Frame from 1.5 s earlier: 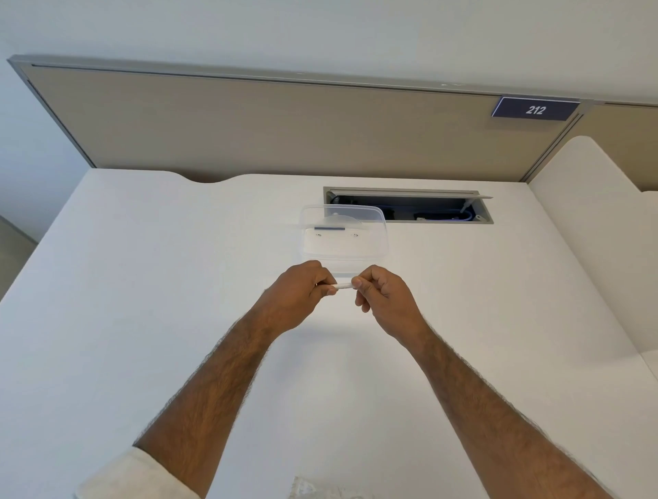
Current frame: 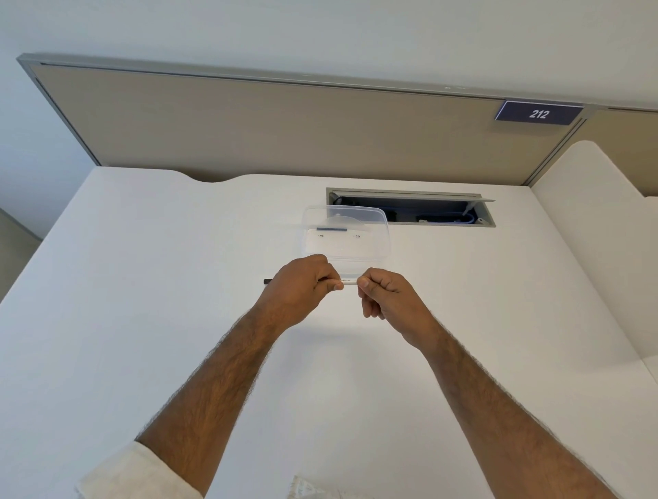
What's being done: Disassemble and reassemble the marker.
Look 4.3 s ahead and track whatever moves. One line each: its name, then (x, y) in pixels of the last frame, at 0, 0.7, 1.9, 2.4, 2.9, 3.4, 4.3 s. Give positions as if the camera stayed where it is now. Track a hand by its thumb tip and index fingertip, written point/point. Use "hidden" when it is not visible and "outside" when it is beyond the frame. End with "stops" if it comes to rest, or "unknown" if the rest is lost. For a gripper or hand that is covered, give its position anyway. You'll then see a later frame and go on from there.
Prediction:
white marker with black cap: (321, 281) (330, 285) (325, 290) (339, 292) (340, 307) (344, 311) (343, 319)
left hand: (339, 279)/(336, 285) (335, 282)/(335, 288) (336, 296)/(340, 286) (324, 296)/(325, 299) (336, 300)/(336, 304) (338, 307)/(340, 310) (333, 318)/(340, 318)
right hand: (361, 280)/(363, 298) (365, 281)/(366, 299) (345, 303)/(347, 305) (354, 318)/(355, 322) (343, 330)/(344, 336) (347, 312)/(345, 310) (345, 322)/(344, 317)

